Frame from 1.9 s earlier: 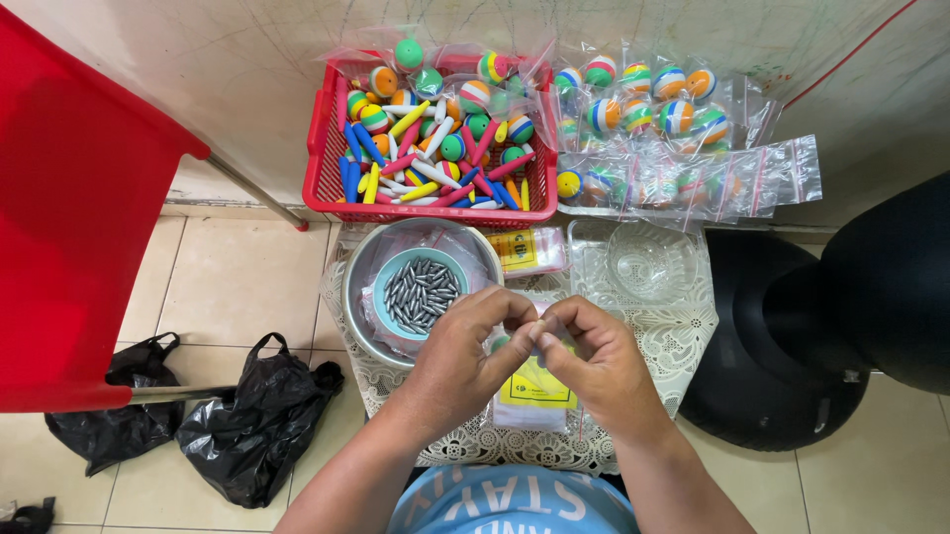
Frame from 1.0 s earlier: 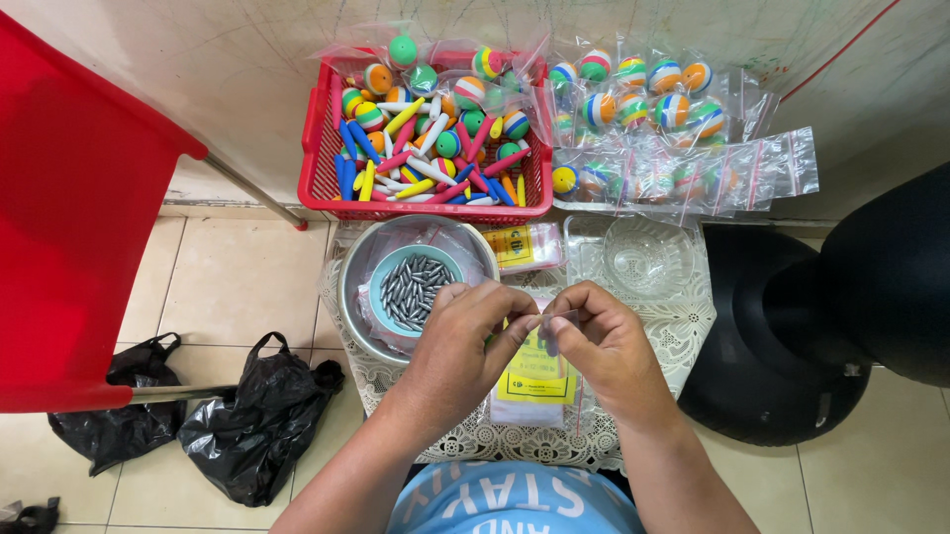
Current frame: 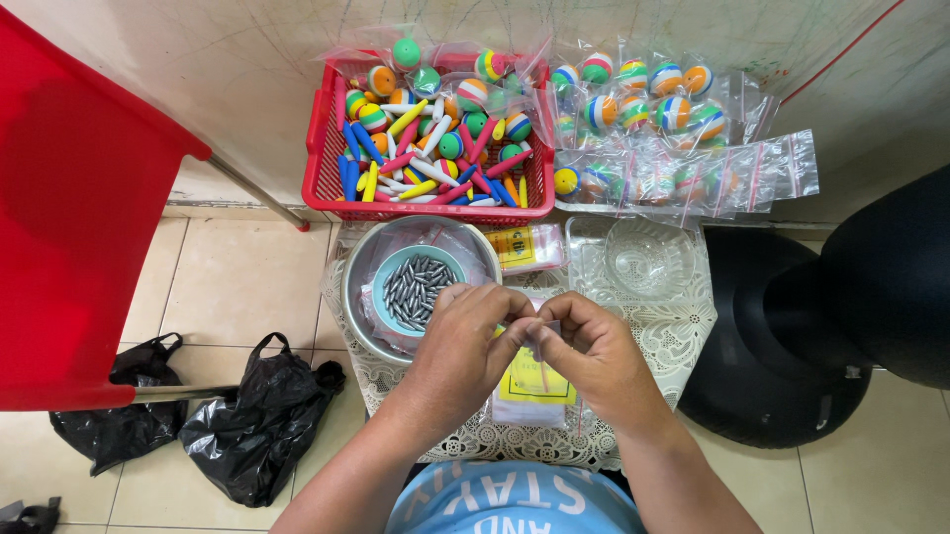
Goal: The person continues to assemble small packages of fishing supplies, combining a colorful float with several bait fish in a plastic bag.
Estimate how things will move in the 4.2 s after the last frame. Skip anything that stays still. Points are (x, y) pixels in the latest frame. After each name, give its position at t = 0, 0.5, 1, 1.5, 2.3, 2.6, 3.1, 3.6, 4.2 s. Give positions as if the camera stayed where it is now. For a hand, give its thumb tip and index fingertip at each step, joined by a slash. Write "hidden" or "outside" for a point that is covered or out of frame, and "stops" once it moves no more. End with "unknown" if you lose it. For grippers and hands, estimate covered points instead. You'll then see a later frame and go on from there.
clear zip bag containing a striped ball float: (531, 332) (531, 331) (529, 329) (525, 328) (525, 330) (518, 327) (502, 318) (483, 312) (459, 292)
left hand: (536, 325)/(532, 317) (544, 325)/(532, 313) (542, 326)/(533, 324) (537, 327)/(530, 327) (540, 335)/(528, 332) (535, 325)/(524, 320) (518, 302)/(510, 302) (502, 286)/(489, 291) (455, 257)/(451, 265)
right hand: (530, 333)/(529, 332) (534, 322)/(529, 326) (532, 328)/(532, 335) (534, 335)/(532, 330) (532, 343)/(526, 339) (528, 345)/(527, 343) (525, 349)/(525, 349) (518, 359)/(518, 356) (516, 370)/(519, 376)

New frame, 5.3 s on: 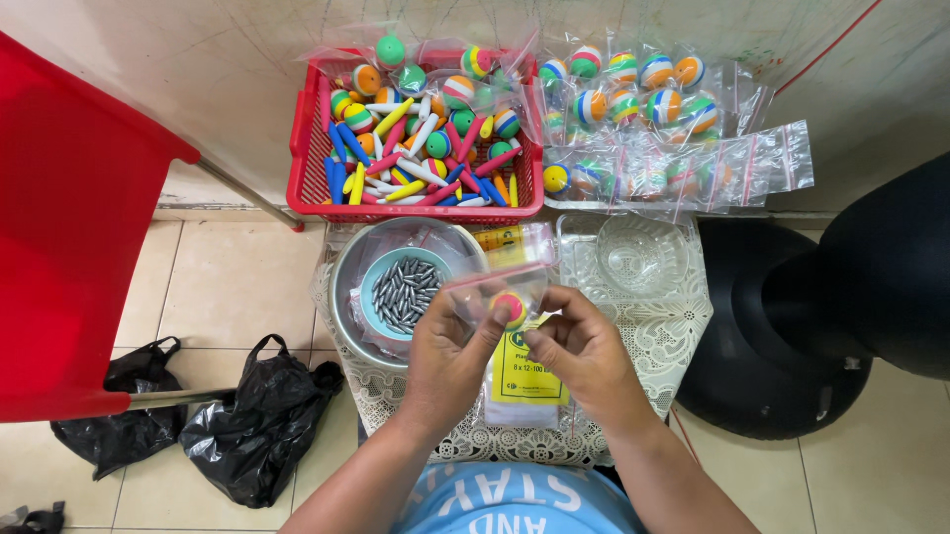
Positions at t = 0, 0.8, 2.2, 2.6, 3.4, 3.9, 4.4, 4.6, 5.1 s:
clear zip bag containing a striped ball float: (505, 303) (526, 298) (545, 99) (543, 100) (553, 98) stops
left hand: (506, 306)/(489, 320) (499, 289)/(487, 300) (502, 288)/(492, 253) (487, 281)/(476, 252) (367, 287)/(356, 265) (397, 319)/(395, 313) (560, 409)/(559, 347) (555, 402)/(547, 340) (556, 406)/(548, 340)
right hand: (527, 345)/(526, 307) (540, 333)/(530, 284) (562, 115)/(549, 76) (544, 120)/(549, 66) (681, 235)/(661, 199) (594, 371)/(586, 348) (601, 383)/(581, 355) (575, 376)/(576, 339) (565, 370)/(575, 384)

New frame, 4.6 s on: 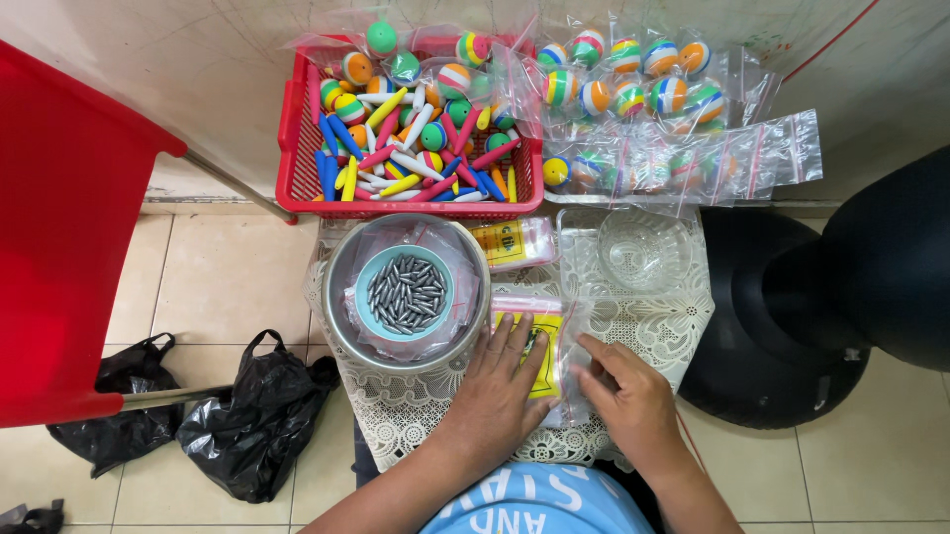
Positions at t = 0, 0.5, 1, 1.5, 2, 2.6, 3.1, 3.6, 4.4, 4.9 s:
green, blue, white and orange striped ball float: (435, 135) (435, 135) (435, 135) (435, 135) (435, 135) (435, 135) (435, 135) (435, 135) (424, 208) (416, 262)
left hand: (556, 400)/(547, 337) (557, 404)/(548, 338) (558, 405)/(542, 337) (558, 409)/(545, 341) (559, 408)/(542, 337) (560, 411)/(542, 342) (550, 426)/(550, 364) (538, 404)/(536, 362) (539, 402)/(536, 352) (540, 401)/(538, 352)
right hand: (575, 374)/(577, 336) (565, 367)/(576, 382) (592, 360)/(590, 360) (586, 356)/(581, 332) (570, 363)/(567, 367) (570, 371)/(554, 350) (597, 354)/(601, 345) (511, 229)/(508, 218) (439, 140)/(421, 125) (419, 283)/(425, 255)

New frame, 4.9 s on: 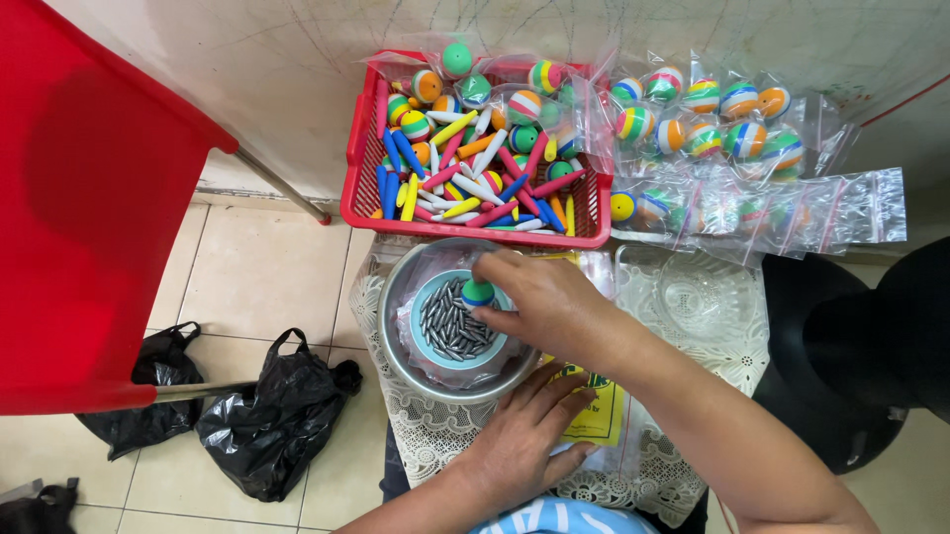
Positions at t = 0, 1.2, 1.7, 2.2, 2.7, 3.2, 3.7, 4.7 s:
empty clear zip bag: hidden (633, 409) (715, 413) (630, 389) (610, 399) (602, 398) (610, 407) (601, 403)
green, blue, white and orange striped ball float: (477, 294) (479, 346) stops
left hand: (589, 447)/(589, 395) (585, 437)/(576, 367) (603, 461)/(606, 403) (621, 400)/(619, 400) (613, 417)/(594, 403) (587, 389)/(576, 389) (593, 402)/(583, 408) (610, 404)/(608, 383)
right hand: (477, 314)/(486, 287) (638, 403)/(641, 410) (751, 409)/(755, 409) (684, 416)/(676, 367) (628, 388)/(624, 386) (626, 387)/(622, 389) (632, 404)/(629, 416) (612, 409)/(607, 396)

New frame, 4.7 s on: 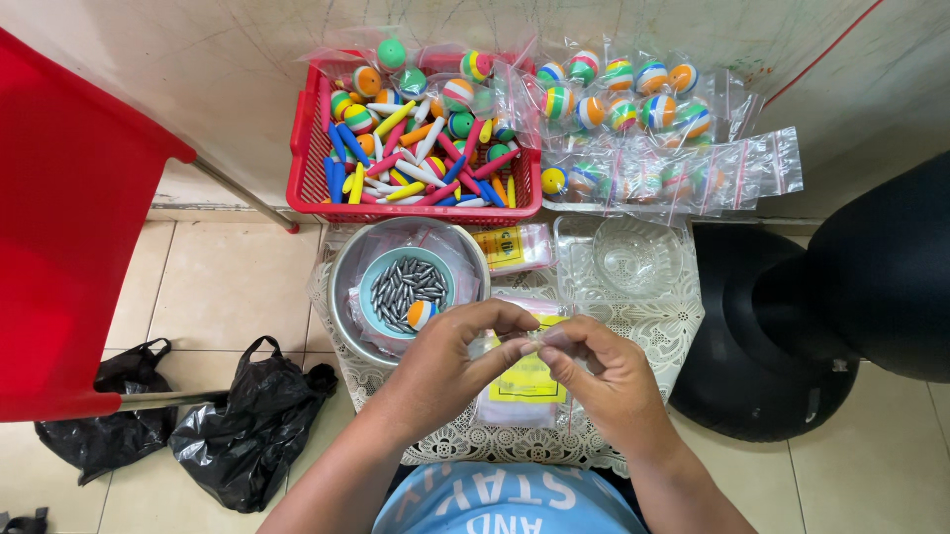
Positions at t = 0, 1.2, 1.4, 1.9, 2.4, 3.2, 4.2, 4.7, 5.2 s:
empty clear zip bag: (531, 350) (536, 342) (535, 345) (534, 356) (529, 351) (529, 331) (527, 312) (517, 313) (524, 321)
left hand: (534, 345)/(535, 330) (518, 327)/(529, 320) (525, 331)/(523, 340) (535, 353)/(520, 348) (525, 343)/(518, 336) (527, 325)/(531, 326) (519, 331)/(519, 331) (507, 312)/(507, 313) (516, 318)/(514, 313)
right hand: (545, 356)/(540, 346) (562, 360)/(571, 332) (558, 365)/(553, 336) (546, 361)/(550, 364) (566, 349)/(545, 339) (560, 357)/(533, 328) (545, 343)/(544, 313) (523, 305)/(513, 298) (546, 319)/(531, 313)

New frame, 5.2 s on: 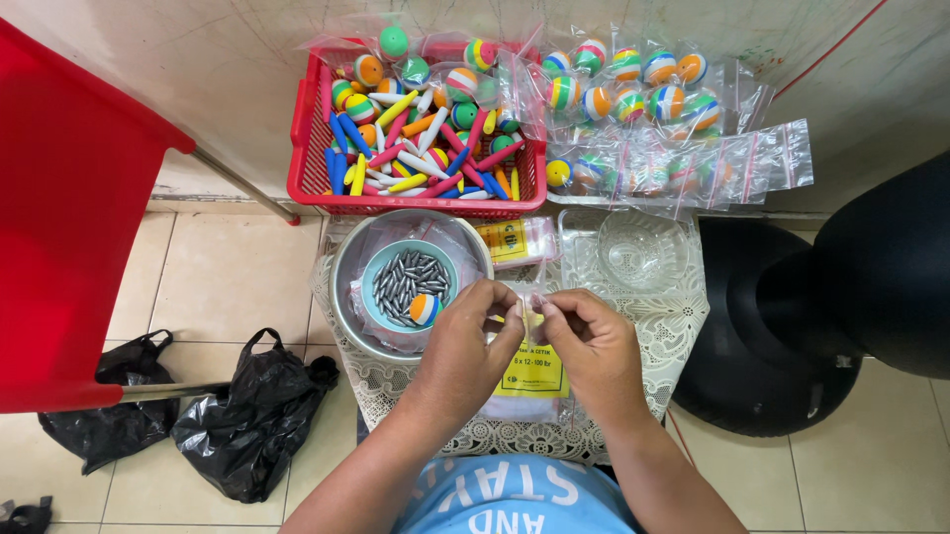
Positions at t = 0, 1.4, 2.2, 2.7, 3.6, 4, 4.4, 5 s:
empty clear zip bag: (527, 314) (534, 328) (542, 332) (543, 333) (544, 335) (547, 335) (553, 348) (546, 345)
left hand: (518, 312)/(517, 307) (548, 328)/(539, 312) (541, 328)/(533, 322) (545, 328)/(543, 321) (540, 318)/(534, 332) (539, 319)/(530, 334) (545, 327)/(539, 339) (540, 322)/(528, 341)
right hand: (549, 313)/(534, 307) (564, 335)/(548, 322) (561, 337)/(559, 326) (560, 339)/(559, 318) (554, 345)/(557, 337) (562, 343)/(559, 331) (567, 347)/(561, 349) (555, 350)/(558, 345)

